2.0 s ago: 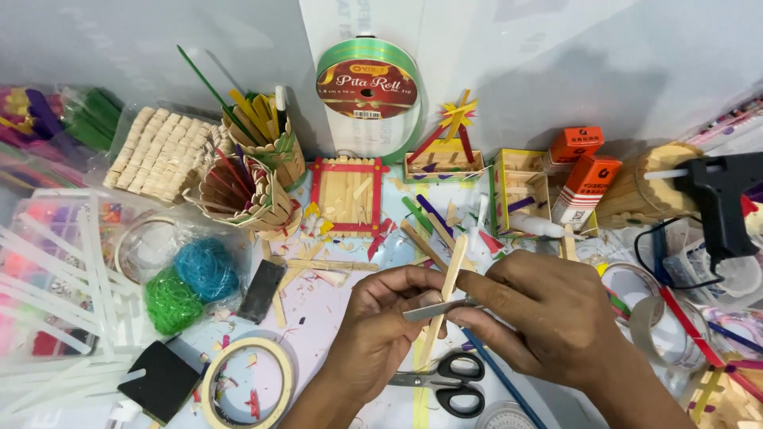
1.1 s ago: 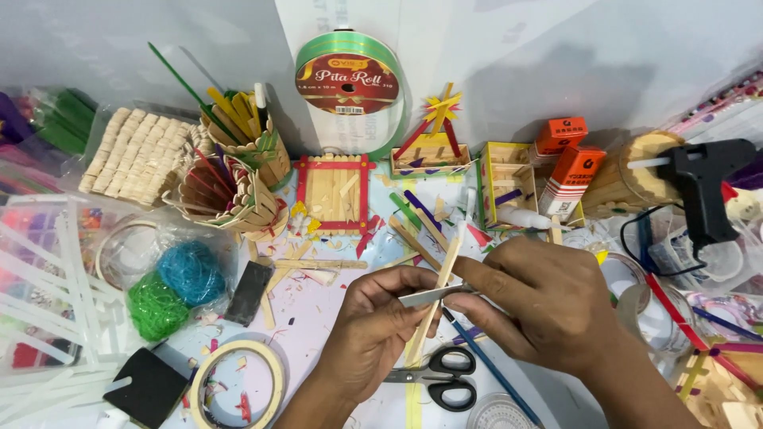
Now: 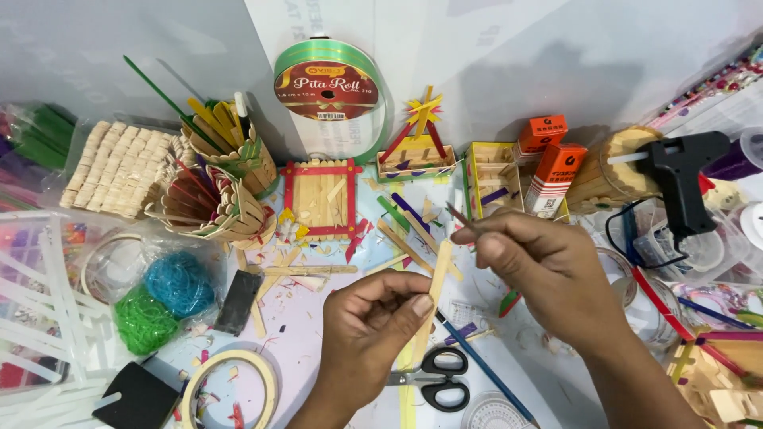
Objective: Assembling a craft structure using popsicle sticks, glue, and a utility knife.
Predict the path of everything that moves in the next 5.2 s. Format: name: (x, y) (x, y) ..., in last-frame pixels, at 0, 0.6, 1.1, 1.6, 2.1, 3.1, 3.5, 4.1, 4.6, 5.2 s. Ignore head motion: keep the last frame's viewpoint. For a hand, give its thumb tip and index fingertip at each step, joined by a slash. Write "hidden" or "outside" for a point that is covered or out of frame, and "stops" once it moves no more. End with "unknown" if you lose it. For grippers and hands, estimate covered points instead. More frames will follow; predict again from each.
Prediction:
plain wooden popsicle stick: (432, 300) (420, 308) (413, 313) (416, 317) (415, 318) (427, 314) (433, 285) (415, 267) (400, 257) (371, 267)
yellow utility knife: (491, 242) (487, 271) (461, 292) (459, 293) (463, 285) (510, 250) (517, 239) (513, 238) (514, 235) (464, 301)
left hand: (427, 302)/(430, 289) (424, 293)/(427, 282) (413, 295)/(418, 274) (406, 331)/(419, 279) (417, 305)/(426, 283) (428, 298)/(430, 281) (400, 275)/(424, 276) (413, 279)/(406, 253) (389, 268)/(357, 234) (353, 259)/(359, 257)
right hand: (485, 239)/(460, 238) (442, 265)/(448, 280) (435, 307)/(454, 286) (430, 305)/(455, 291) (437, 298)/(458, 285) (476, 258)/(490, 254) (464, 240)/(472, 251) (458, 239)/(466, 248) (459, 240)/(463, 246) (408, 313)/(417, 315)

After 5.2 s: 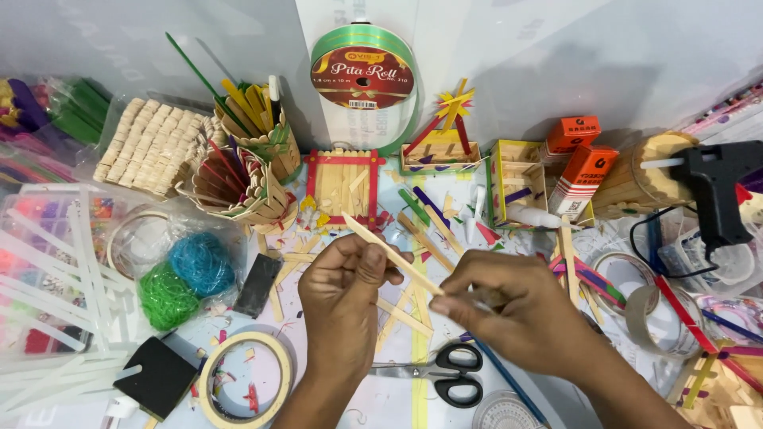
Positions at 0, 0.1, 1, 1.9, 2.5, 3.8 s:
plain wooden popsicle stick: (397, 259) (395, 265) (431, 300) (432, 297) (430, 298) (420, 296)
yellow utility knife: (491, 298) (482, 306) (478, 295) (483, 289) (477, 287) (462, 298)
left hand: (380, 250)/(385, 248) (381, 250)/(389, 244) (429, 279)/(439, 269) (429, 279)/(435, 262) (428, 274)/(434, 274) (419, 277)/(421, 256)
right hand: (434, 307)/(442, 310) (424, 355)/(440, 300) (440, 304)/(487, 295) (464, 276)/(463, 286) (450, 279)/(450, 274) (440, 292)/(443, 291)

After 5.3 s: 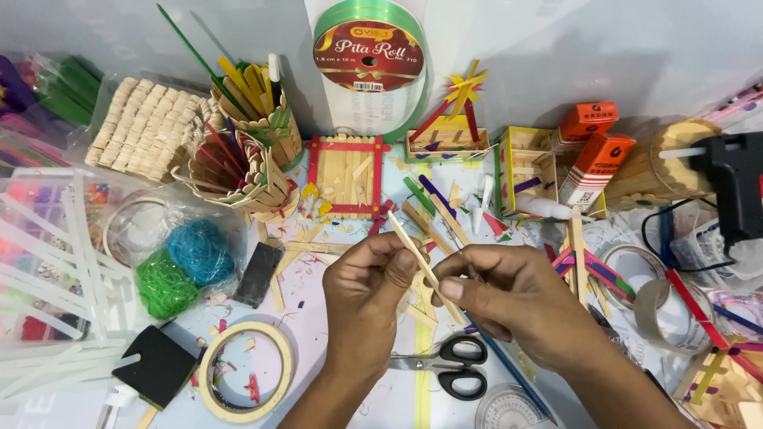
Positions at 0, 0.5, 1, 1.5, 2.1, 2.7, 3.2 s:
plain wooden popsicle stick: (424, 267) (432, 261) (432, 260) (439, 254) (435, 261) (439, 271) (440, 270)
yellow utility knife: (486, 287) (501, 283) (504, 282) (506, 274) (503, 275) (491, 275) (490, 275)
left hand: (414, 252)/(415, 252) (414, 252)/(418, 233) (411, 249)/(418, 251) (432, 259)/(425, 242) (400, 244)/(408, 212) (424, 252)/(420, 235) (418, 247)/(420, 227)
right hand: (443, 286)/(434, 292) (445, 282)/(458, 282) (448, 282)/(456, 278) (454, 272)/(461, 276) (453, 282)/(455, 277) (445, 275)/(442, 280) (445, 271)/(443, 282)

